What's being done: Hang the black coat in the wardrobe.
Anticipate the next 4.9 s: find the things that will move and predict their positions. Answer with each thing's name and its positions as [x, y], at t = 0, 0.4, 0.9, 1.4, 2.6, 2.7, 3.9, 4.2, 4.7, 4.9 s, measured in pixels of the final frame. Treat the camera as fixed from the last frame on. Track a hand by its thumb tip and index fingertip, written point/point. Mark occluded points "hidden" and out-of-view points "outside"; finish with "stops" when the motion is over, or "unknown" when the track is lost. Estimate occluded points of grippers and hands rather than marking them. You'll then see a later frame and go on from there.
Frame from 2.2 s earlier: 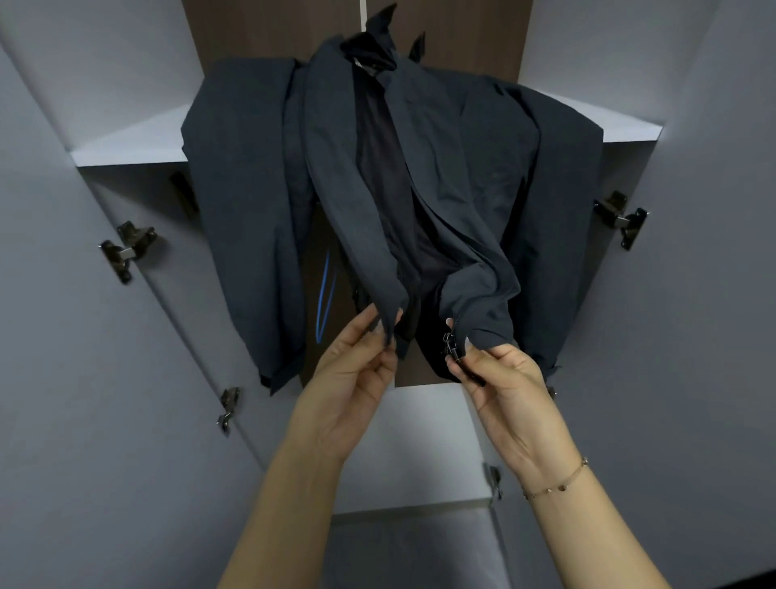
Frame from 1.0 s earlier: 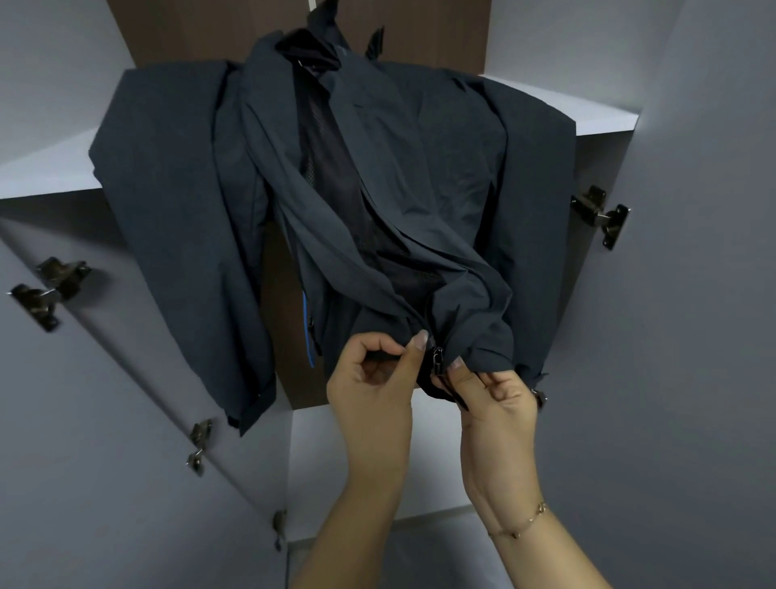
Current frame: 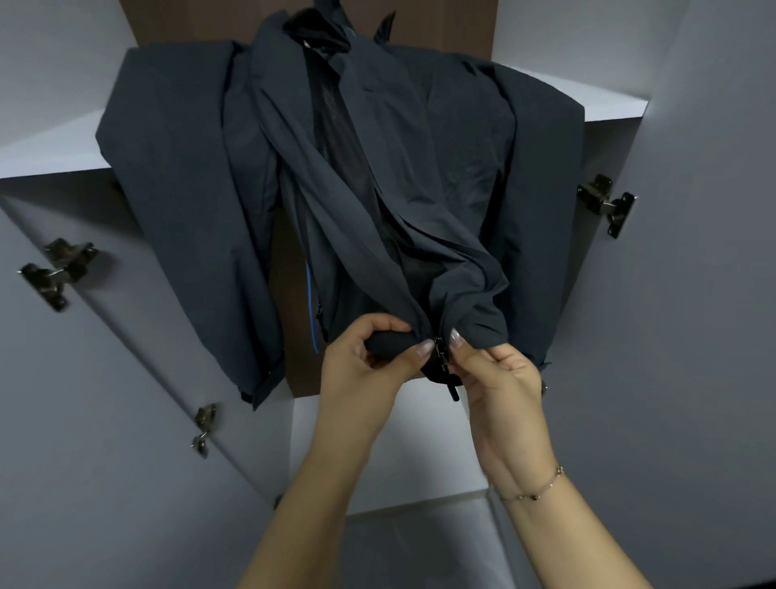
black coat: [370, 188] [367, 188] [371, 187] [371, 190] [378, 186] [379, 183] [375, 172] [375, 184] [377, 181] [359, 224]
left hand: [428, 347]/[415, 333] [436, 354]/[426, 340] [424, 340]/[419, 322] [422, 347]/[415, 335] [415, 294]/[410, 307] [417, 278]/[411, 296] [391, 217]/[379, 232] [355, 172]/[347, 191] [361, 140]/[340, 156] [339, 108]/[324, 132]
right hand: [452, 339]/[443, 325] [448, 331]/[469, 356] [433, 340]/[436, 350] [444, 320]/[460, 346] [427, 338]/[430, 355] [430, 322]/[433, 341] [364, 280]/[403, 302] [388, 277]/[426, 316] [343, 216]/[390, 240] [350, 179]/[396, 219]

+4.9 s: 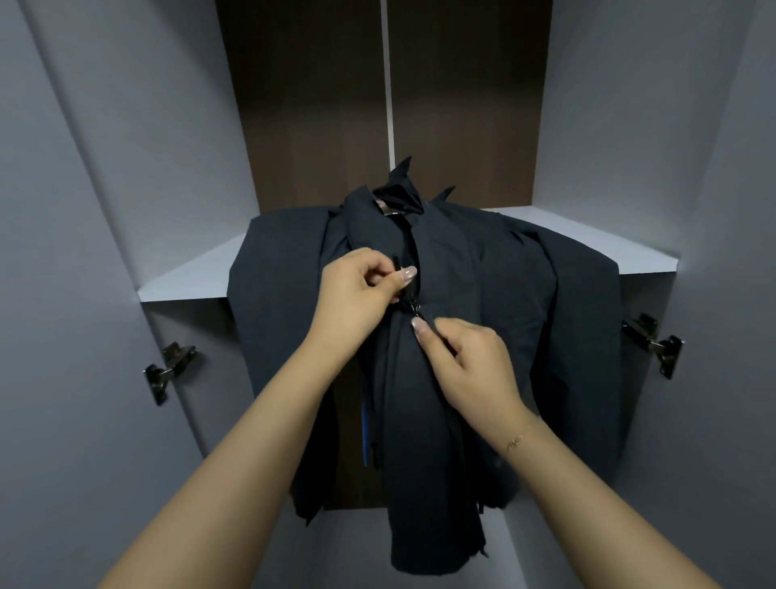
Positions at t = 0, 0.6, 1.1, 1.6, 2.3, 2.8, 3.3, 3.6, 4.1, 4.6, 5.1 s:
black coat: [418, 358] [412, 320] [411, 320] [396, 363] [388, 353] [403, 362] [432, 418] [467, 501] [493, 564] [532, 482] [518, 450]
pale pink hanger: hidden [355, 177] [340, 159] [339, 175] [340, 171] [354, 186] [421, 261] [455, 358] [471, 384] [525, 316] [551, 318]
left hand: [408, 267]/[395, 284] [374, 213]/[369, 231] [348, 192]/[346, 211] [337, 182]/[335, 199] [352, 205]/[346, 213] [350, 258]/[333, 256] [395, 313]/[367, 300] [424, 411]/[394, 391] [446, 429]/[425, 386] [458, 392]/[448, 365] [453, 378]/[445, 358]
right hand: [414, 322]/[452, 360] [396, 340]/[429, 355] [391, 342]/[425, 364] [365, 282]/[384, 298] [378, 283]/[394, 257] [417, 263]/[423, 234] [473, 275]/[491, 300] [516, 437]/[520, 355] [524, 455]/[549, 484] [544, 356]/[545, 369] [555, 362]/[565, 361]

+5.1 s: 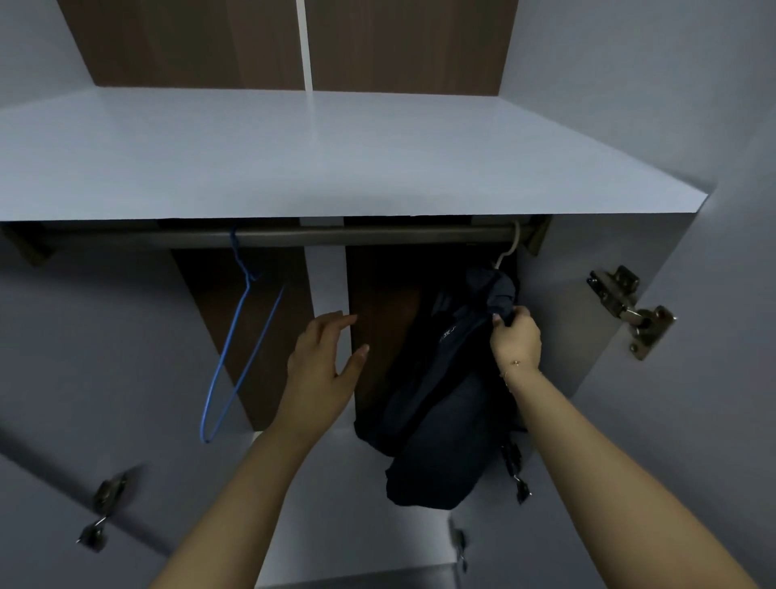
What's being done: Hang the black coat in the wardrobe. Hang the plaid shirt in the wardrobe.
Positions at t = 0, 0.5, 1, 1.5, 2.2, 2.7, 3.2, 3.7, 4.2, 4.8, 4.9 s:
black coat: [449, 389] [488, 375] [488, 375] [488, 375] hidden hidden hidden hidden hidden hidden hidden
left hand: [363, 347]/[355, 317] [301, 416]/[286, 358] outside unknown
right hand: [498, 316]/[510, 313] [382, 399]/[396, 337] outside/[160, 561] outside unknown

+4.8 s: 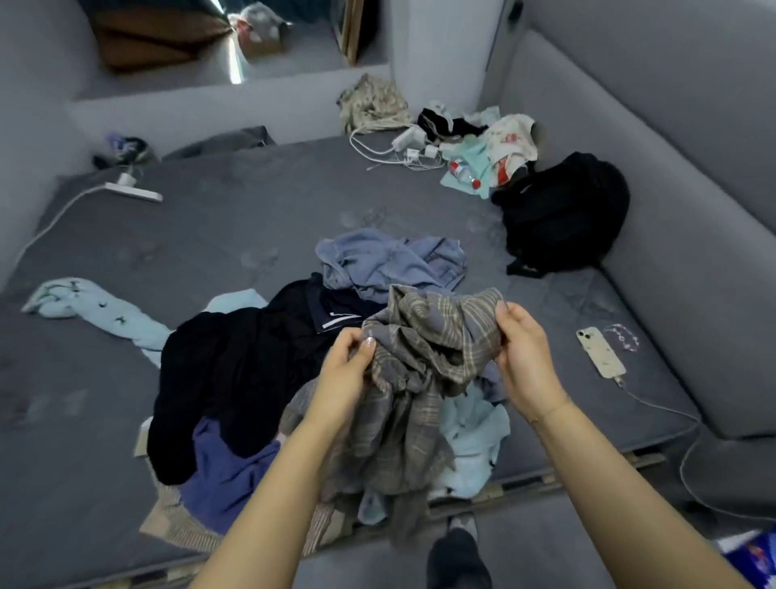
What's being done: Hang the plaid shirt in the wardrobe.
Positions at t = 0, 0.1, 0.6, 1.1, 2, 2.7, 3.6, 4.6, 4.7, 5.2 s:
gray plaid shirt: [406, 383] [408, 358] [407, 372] [409, 393] [413, 390] [424, 384] [440, 393] [500, 338] [508, 330] [616, 350]
left hand: [372, 340]/[377, 349] [391, 298]/[394, 310] [395, 355]/[386, 347] [375, 380]/[372, 363] [374, 350]/[368, 356] [348, 371]/[334, 372] [452, 324]/[446, 319] [460, 225]/[449, 223] [472, 194]/[452, 195] [683, 130]/[708, 142]
right hand: [495, 303]/[478, 312] [493, 276]/[484, 286] [474, 333]/[474, 337] [451, 378]/[434, 366] [417, 335]/[439, 321] [480, 349]/[478, 333] [523, 346]/[509, 341] [656, 261]/[670, 269] [701, 256]/[725, 264] outside

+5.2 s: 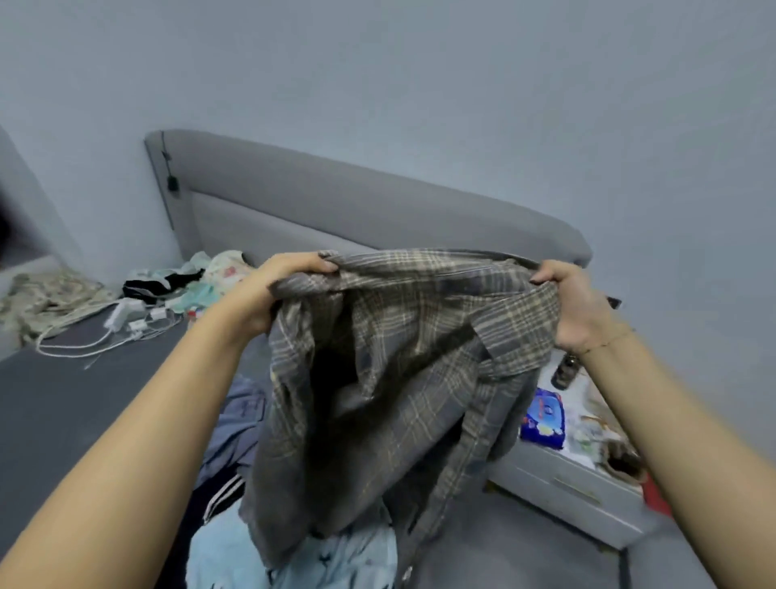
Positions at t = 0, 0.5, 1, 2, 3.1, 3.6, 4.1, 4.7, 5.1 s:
gray plaid shirt: [400, 376] [670, 471] outside hidden hidden hidden outside hidden hidden
left hand: [332, 271]/[344, 275] [568, 289]/[598, 322] outside unknown
right hand: [525, 282]/[489, 278] outside outside unknown

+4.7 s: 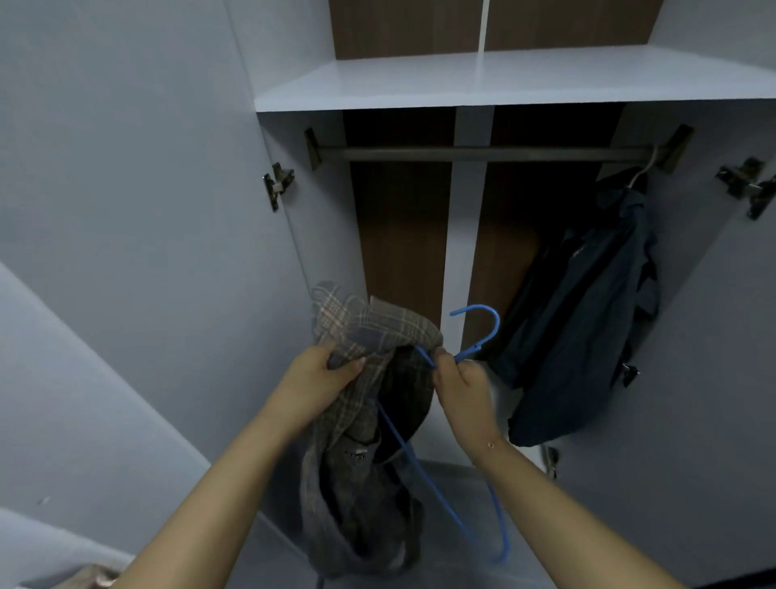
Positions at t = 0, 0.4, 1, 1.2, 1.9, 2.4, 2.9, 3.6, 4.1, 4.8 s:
gray plaid shirt: [361, 425] [369, 416] [382, 382] [379, 387] [443, 369] [445, 360] [437, 312] [461, 98] [456, 141] [459, 122]
blue wire hanger: [446, 413] [446, 345] [476, 235] [428, 234] [432, 317] [496, 251] [497, 79] outside outside outside
left hand: [365, 360]/[368, 357] [378, 313]/[374, 304] [361, 240]/[354, 262] [323, 246]/[324, 267] [343, 295]/[340, 294] [372, 253]/[365, 264] [383, 135]/[377, 149] outside [436, 55]/[413, 43] [416, 54]/[445, 19]
right hand: [436, 353]/[454, 391] [426, 292]/[441, 333] [414, 387]/[419, 367] [432, 375]/[433, 383] [517, 224]/[551, 241] [519, 184]/[500, 192] [495, 133]/[501, 114] outside [482, 32]/[500, 43] [522, 67]/[487, 58]

